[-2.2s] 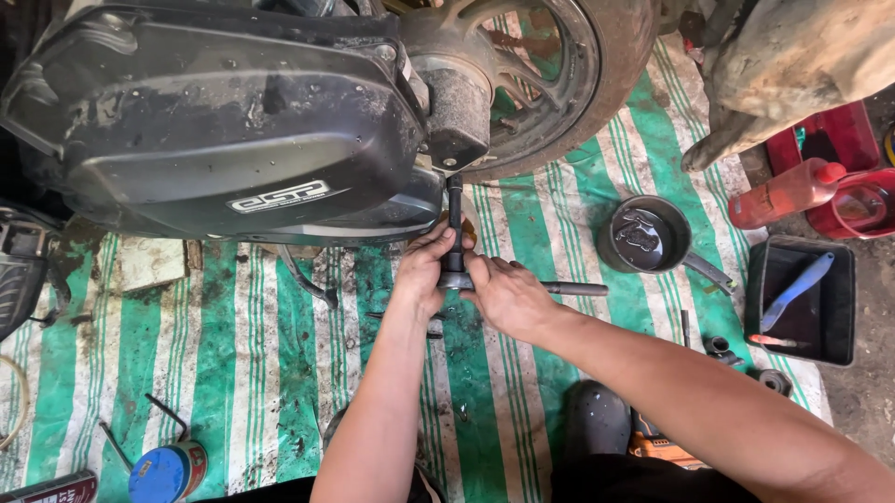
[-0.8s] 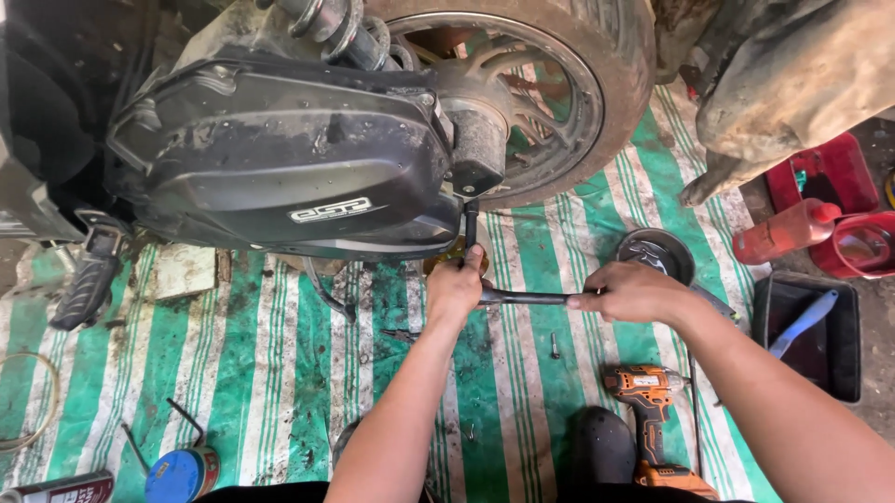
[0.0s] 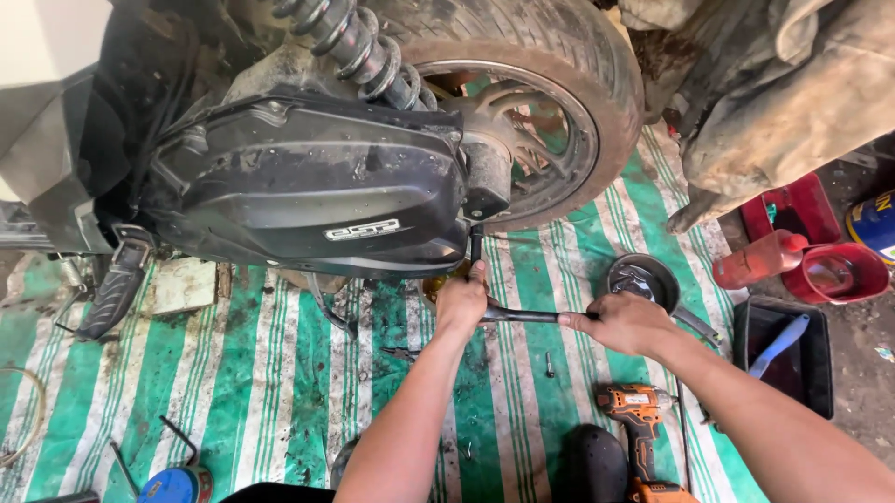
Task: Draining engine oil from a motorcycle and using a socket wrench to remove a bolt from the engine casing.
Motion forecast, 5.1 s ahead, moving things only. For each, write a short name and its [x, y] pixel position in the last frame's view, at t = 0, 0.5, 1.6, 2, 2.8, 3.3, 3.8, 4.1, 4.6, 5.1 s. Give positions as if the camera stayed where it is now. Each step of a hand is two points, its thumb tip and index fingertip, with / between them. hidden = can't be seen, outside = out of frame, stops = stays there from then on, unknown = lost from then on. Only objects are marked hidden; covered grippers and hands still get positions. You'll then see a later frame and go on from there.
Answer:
ratchet wrench: [538, 316] [539, 319] [524, 320] [530, 323] [614, 390] [628, 348] stops
black socket extension bar: [477, 254] [477, 258] [471, 264] [473, 262] [469, 267] [469, 271] [481, 267] stops
left hand: [481, 272]/[492, 304] [479, 265]/[492, 297] [477, 262]/[483, 280] [471, 262]/[488, 277] [471, 267]/[476, 273] stops
right hand: [563, 315]/[600, 342] [562, 311]/[598, 340] [554, 337]/[551, 326] [478, 329]/[498, 319] [565, 419]/[580, 411] [606, 337]/[608, 343] [505, 307]/[483, 303] [478, 302]/[479, 300] [475, 303]/[476, 293] [471, 307]/[475, 295]

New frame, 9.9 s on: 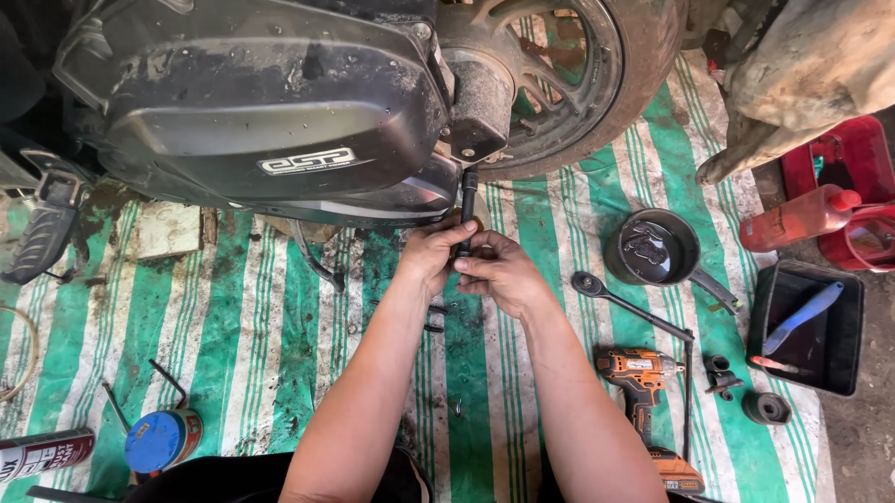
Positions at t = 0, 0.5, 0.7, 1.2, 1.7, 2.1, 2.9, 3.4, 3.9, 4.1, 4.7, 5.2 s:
black socket extension bar: [467, 215] [458, 222] [456, 217] [455, 216] [462, 221] [466, 215] [467, 216] [465, 224] [519, 306] [522, 327] [522, 392] [528, 392]
small metal drain bolt: hidden hidden hidden hidden hidden hidden hidden hidden [540, 258] [540, 282] [589, 312] [570, 302]
left hand: [473, 221]/[470, 217] [463, 221]/[463, 219] [458, 224]/[460, 221] [454, 225]/[459, 221] [460, 224]/[464, 223] [475, 217]/[471, 219] [473, 216]/[470, 214] [474, 229]/[469, 224] [521, 312]/[521, 303] [530, 331]/[529, 324] [532, 403]/[521, 395] [540, 400]/[516, 380]
right hand: [456, 264]/[463, 248] [486, 277]/[483, 279] [503, 342]/[507, 336] [679, 391]/[704, 401] [530, 265]/[512, 267] [464, 263]/[464, 256] [494, 183]/[486, 194] [474, 171]/[476, 175] [537, 261]/[533, 259] [542, 282]/[536, 283] [582, 313]/[584, 314] [568, 291]/[569, 294]

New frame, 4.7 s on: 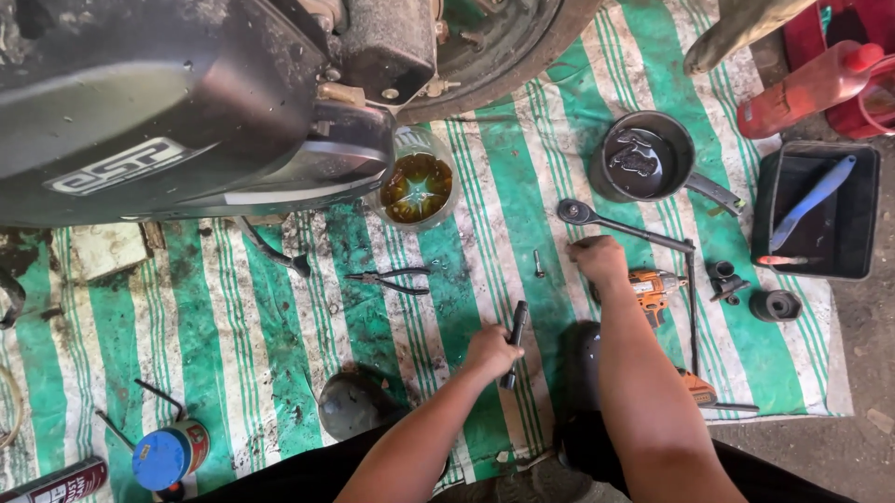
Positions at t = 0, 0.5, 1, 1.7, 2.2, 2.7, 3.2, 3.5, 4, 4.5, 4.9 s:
small metal drain bolt: [573, 246] [549, 242] [540, 231] [739, 88] [853, 55] [779, 54] [757, 15] [767, 24] [786, 9] [780, 13] [771, 12]
dirty beige cloth: [741, 25] [741, 25] [741, 25] [741, 25] outside hidden outside hidden hidden hidden hidden
left hand: [525, 355]/[513, 347] [532, 353]/[505, 334] [424, 248]/[396, 228] [626, 63]/[628, 52] [689, 47]/[684, 46] [717, 43]/[687, 30] [702, 31]/outside [750, 30]/[736, 30] [717, 36]/[693, 61] [741, 23]/[706, 53] [735, 27]/[715, 59]
right hand: [566, 248]/[569, 248] [546, 230]/[547, 233] [535, 218]/[537, 220] [750, 104]/[739, 67] [841, 83]/[862, 55] [786, 70]/[795, 36] [751, 29]/[777, 1] [759, 38]/[785, 6] [790, 13]/outside [791, 13]/[787, 7] [783, 21]/[774, 26]

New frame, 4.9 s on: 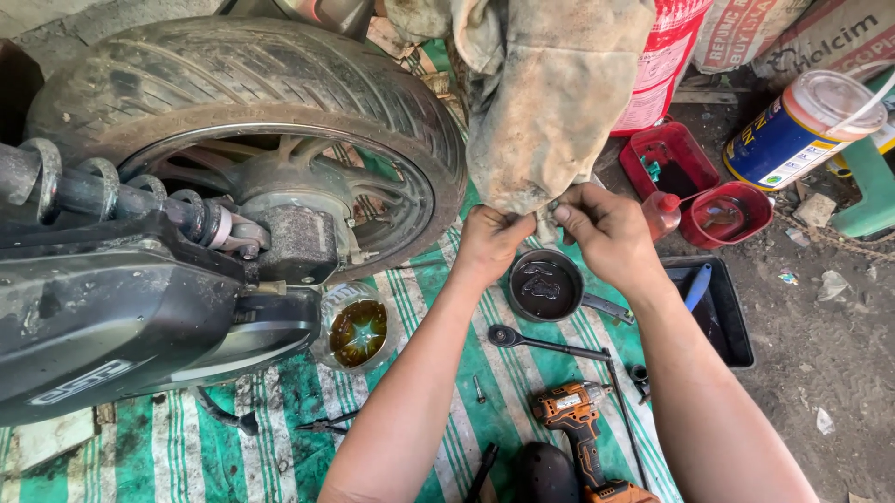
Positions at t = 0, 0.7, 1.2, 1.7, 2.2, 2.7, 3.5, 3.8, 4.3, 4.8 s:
left hand: [540, 213]/[536, 231] [533, 202]/[529, 187] [542, 215]/[533, 198] [541, 209]/[536, 189] [548, 209]/[536, 181] [544, 206]/[540, 201] [531, 202]/[527, 212] [529, 196]/[526, 214] [531, 203]/[529, 207] [533, 213]/[528, 215]
right hand: [560, 211]/[558, 213] [556, 208]/[561, 194] [562, 203]/[556, 202] [557, 219]/[562, 202] [583, 206]/[575, 200] [564, 193]/[566, 189] [558, 202]/[565, 196] [560, 203]/[563, 197] [562, 203]/[563, 192] [568, 204]/[568, 193]

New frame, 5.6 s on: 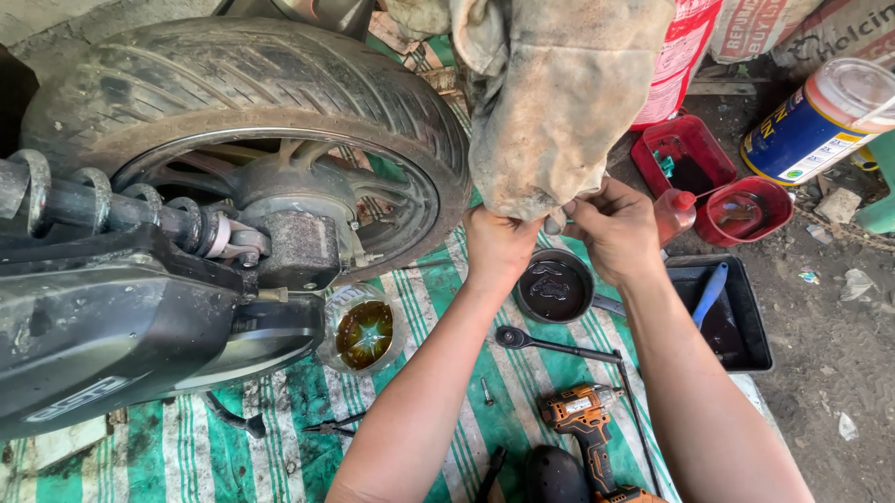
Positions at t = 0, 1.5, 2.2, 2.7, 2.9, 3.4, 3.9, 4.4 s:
dirty beige cloth: [562, 108] [562, 109] [560, 110] [557, 111] [558, 109] [489, 133] [510, 136] [536, 135]
left hand: [536, 201]/[534, 209] [525, 204]/[525, 221] [528, 212]/[526, 228] [534, 207]/[534, 214] [528, 207]/[525, 230] [530, 207]/[523, 182] [528, 215]/[523, 195] [538, 213]/[537, 205]

